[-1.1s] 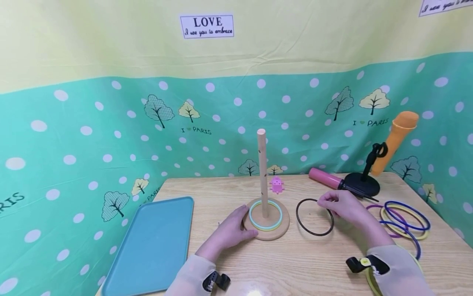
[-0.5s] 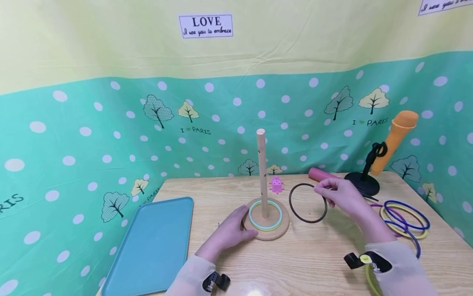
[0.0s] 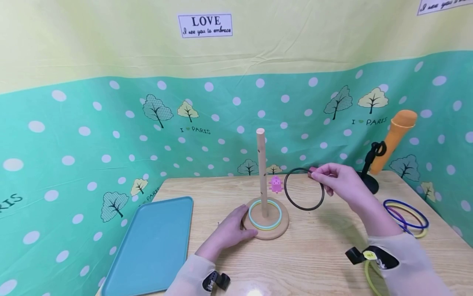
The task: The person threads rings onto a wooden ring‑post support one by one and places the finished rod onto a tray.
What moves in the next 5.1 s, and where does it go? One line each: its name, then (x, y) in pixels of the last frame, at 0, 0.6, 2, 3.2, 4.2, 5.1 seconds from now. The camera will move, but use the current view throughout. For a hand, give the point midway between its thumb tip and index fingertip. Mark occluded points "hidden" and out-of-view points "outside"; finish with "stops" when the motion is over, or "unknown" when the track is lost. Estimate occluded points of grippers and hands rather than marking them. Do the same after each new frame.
black ring: (304, 189) (298, 172) (275, 142) (266, 156) (266, 173) (266, 191)
right hand: (312, 176) (309, 158) (290, 130) (280, 146) (279, 164) (277, 181)

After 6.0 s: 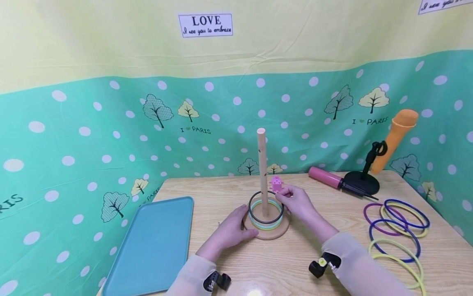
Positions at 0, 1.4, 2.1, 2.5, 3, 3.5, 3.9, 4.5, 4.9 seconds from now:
right hand: (276, 197) (276, 205) (275, 205) (278, 202) (294, 200) (315, 206) (338, 210) (365, 230) (374, 243)

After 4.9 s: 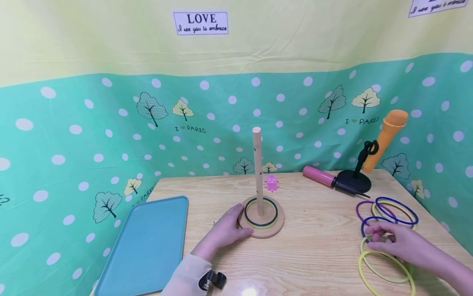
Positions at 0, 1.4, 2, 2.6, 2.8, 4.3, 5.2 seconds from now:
yellow ring: (387, 275) (350, 250) (343, 241) (339, 229) (336, 221) (305, 176) (285, 151)
right hand: (366, 239) (345, 233) (343, 225) (342, 213) (340, 206) (316, 160) (297, 135)

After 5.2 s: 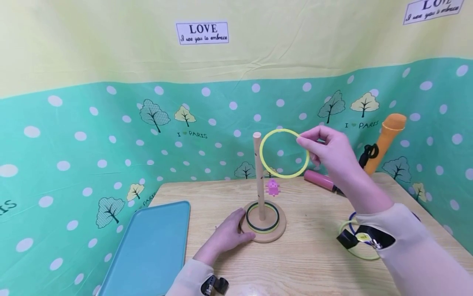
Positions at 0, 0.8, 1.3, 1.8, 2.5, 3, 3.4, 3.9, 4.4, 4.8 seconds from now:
yellow ring: (285, 154) (269, 146) (263, 151) (262, 160) (264, 178) (268, 191) (267, 199) (265, 206) (264, 211) (263, 214)
right hand: (297, 138) (282, 133) (276, 139) (274, 150) (276, 169) (278, 182) (276, 190) (274, 198) (273, 203) (272, 205)

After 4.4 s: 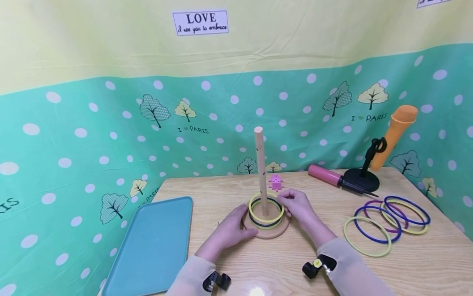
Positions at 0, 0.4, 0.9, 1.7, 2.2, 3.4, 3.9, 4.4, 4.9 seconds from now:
right hand: (276, 199) (275, 202) (275, 203) (274, 203) (274, 202) (281, 198) (296, 196) (316, 196) (338, 199)

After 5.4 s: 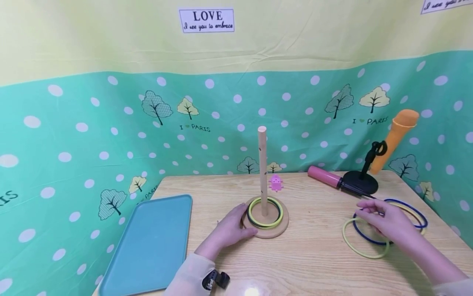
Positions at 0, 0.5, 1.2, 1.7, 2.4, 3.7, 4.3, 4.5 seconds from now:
pale green ring: (366, 238) (366, 238) (367, 239) (368, 240) (368, 237) (363, 219) (352, 202) (346, 195)
right hand: (356, 208) (363, 216) (368, 220) (369, 224) (372, 221) (367, 204) (359, 186) (354, 180)

